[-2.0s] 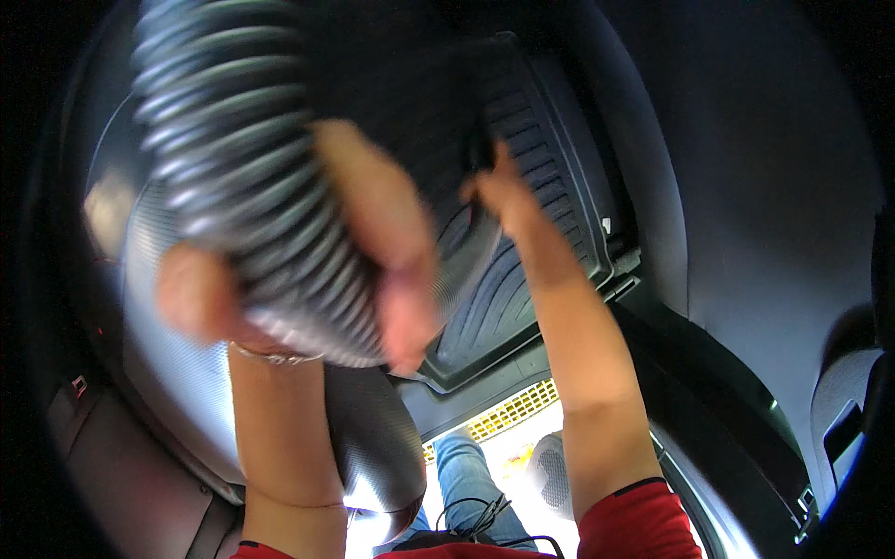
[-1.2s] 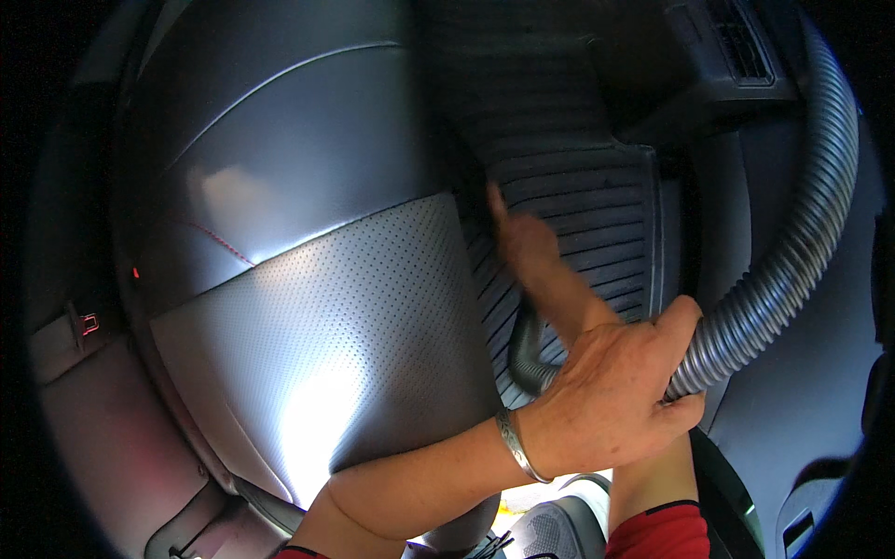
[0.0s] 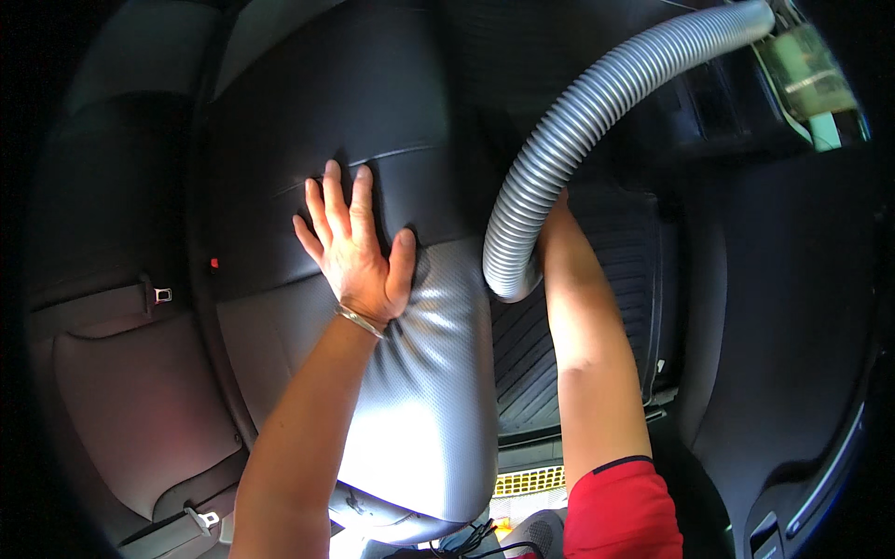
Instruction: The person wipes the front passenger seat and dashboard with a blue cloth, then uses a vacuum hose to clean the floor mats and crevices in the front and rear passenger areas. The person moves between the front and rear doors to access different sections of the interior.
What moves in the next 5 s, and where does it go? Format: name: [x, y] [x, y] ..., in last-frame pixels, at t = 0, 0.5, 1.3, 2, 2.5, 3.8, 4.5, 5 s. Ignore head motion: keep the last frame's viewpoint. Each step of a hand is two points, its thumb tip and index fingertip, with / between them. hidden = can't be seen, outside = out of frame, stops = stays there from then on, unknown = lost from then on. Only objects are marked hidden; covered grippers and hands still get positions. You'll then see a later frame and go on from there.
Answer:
gray ribbed vacuum hose with black nozzle: [559, 140] [549, 107] [487, 102] [498, 186] [569, 179] [621, 332] [550, 319] [575, 340]
left hand: [407, 232]/[362, 165] [409, 246]/[363, 180] [400, 240]/[350, 176] [388, 224]/[351, 162] [393, 228]/[355, 164] [389, 200]/[358, 143] [382, 186]/[368, 142] [364, 163]/[362, 121]
right hand: [512, 183]/[524, 150] [551, 131]/[569, 114] [531, 159]/[532, 132] [515, 265]/[513, 233] [612, 226]/[622, 188] [565, 400]/[572, 399] [522, 369]/[536, 321] [556, 382]/[574, 357]

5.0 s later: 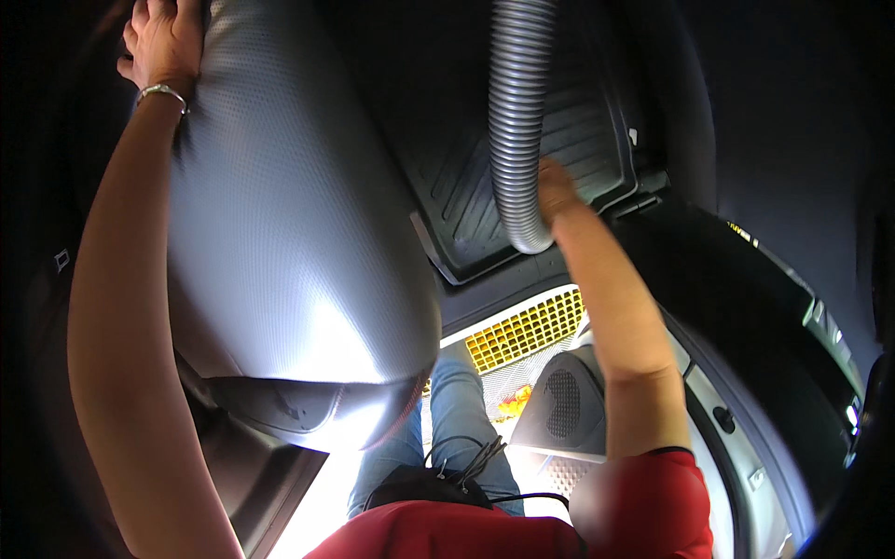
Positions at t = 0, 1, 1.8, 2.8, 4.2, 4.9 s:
gray ribbed vacuum hose with black nozzle: [516, 126] [516, 158] [546, 91] [433, 70] [491, 176] [571, 197]
left hand: outside [265, 41]/[187, 22] [267, 53]/[190, 27] [283, 48]/[201, 21] [267, 49]/[193, 25] [270, 43]/[193, 22]
right hand: [512, 182]/[523, 149] [517, 263]/[535, 197] [584, 147]/[605, 98] [484, 145]/[522, 86] [474, 284]/[492, 262] [544, 273]/[530, 287]

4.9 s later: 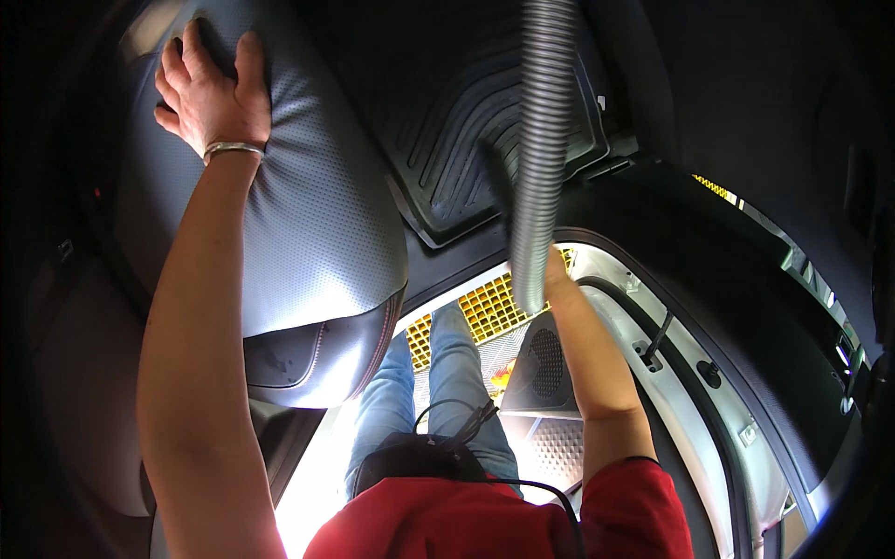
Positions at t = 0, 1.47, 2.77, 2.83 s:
gray ribbed vacuum hose with black nozzle: [541, 161] [452, 117] [494, 100] [494, 97]
right hand: [518, 232]/[506, 247] [512, 160]/[542, 111] [527, 172]/[558, 138] [535, 165]/[568, 139]

